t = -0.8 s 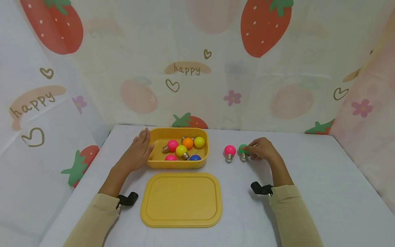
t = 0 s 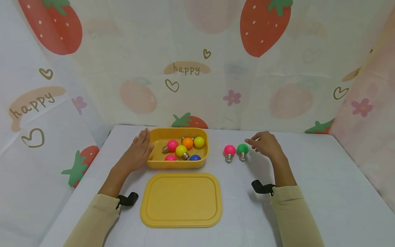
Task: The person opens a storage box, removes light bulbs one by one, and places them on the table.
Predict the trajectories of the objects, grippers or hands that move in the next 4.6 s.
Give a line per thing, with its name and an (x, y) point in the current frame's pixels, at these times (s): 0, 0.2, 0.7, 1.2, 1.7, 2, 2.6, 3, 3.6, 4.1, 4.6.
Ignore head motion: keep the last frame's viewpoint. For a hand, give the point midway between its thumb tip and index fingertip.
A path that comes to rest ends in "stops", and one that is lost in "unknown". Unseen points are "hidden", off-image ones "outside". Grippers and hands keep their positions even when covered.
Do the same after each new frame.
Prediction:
right hand: (243, 140) (243, 139) (236, 136) (228, 137) (212, 143) (205, 147) (191, 143) (182, 142) (170, 140) (167, 142) (166, 143)

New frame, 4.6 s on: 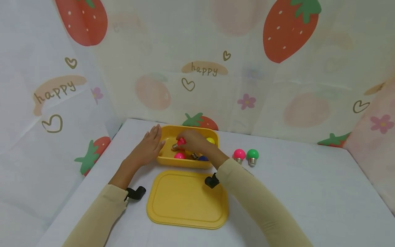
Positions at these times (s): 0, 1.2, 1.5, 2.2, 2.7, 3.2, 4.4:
pink light bulb: (180, 143) (183, 140) (188, 140) (202, 147) (210, 154) (216, 153) (240, 146)
right hand: (177, 142) (180, 140) (185, 140) (199, 146) (205, 152) (212, 151) (235, 142)

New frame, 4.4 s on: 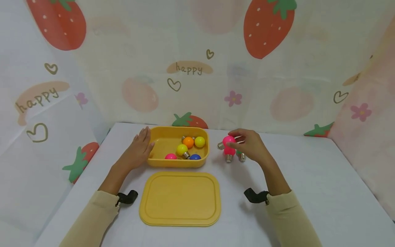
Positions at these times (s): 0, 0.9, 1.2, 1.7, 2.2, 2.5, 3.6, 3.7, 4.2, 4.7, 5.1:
pink light bulb: (228, 143) (248, 141) (253, 142) (258, 148) (258, 150) (256, 150) (262, 162) stops
right hand: (224, 139) (243, 137) (248, 137) (253, 142) (252, 145) (251, 143) (257, 132) (256, 132) (249, 130) (241, 133) (236, 134)

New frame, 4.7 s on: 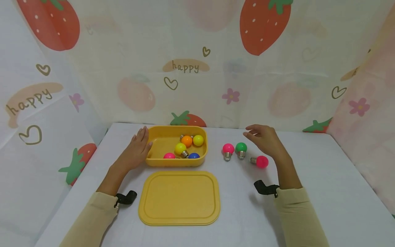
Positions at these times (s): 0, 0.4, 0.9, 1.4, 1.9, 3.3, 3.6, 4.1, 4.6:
right hand: (240, 131) (234, 133) (223, 137) (216, 140) (209, 142) (180, 145) (177, 144) (174, 148) (175, 148)

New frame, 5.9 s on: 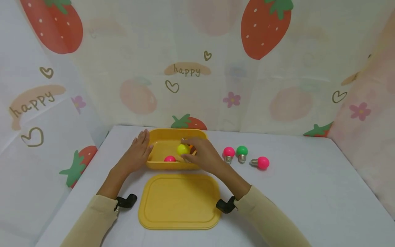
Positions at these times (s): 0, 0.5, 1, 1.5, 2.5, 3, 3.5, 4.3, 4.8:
yellow light bulb: (183, 151) (193, 153) (206, 151) (218, 146) (232, 144) (237, 142) (241, 142) (250, 141) (256, 141)
right hand: (181, 148) (190, 150) (202, 147) (213, 142) (227, 139) (231, 138) (237, 138) (245, 136) (250, 136)

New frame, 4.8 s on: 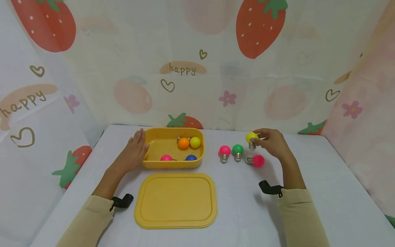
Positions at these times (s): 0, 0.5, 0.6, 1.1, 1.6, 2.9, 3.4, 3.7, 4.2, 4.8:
yellow light bulb: (252, 140) (258, 141) (259, 142) (262, 146) (264, 149) stops
right hand: (246, 135) (252, 136) (252, 137) (255, 141) (256, 145) (253, 136) (248, 136) (244, 135) (234, 135) (224, 139)

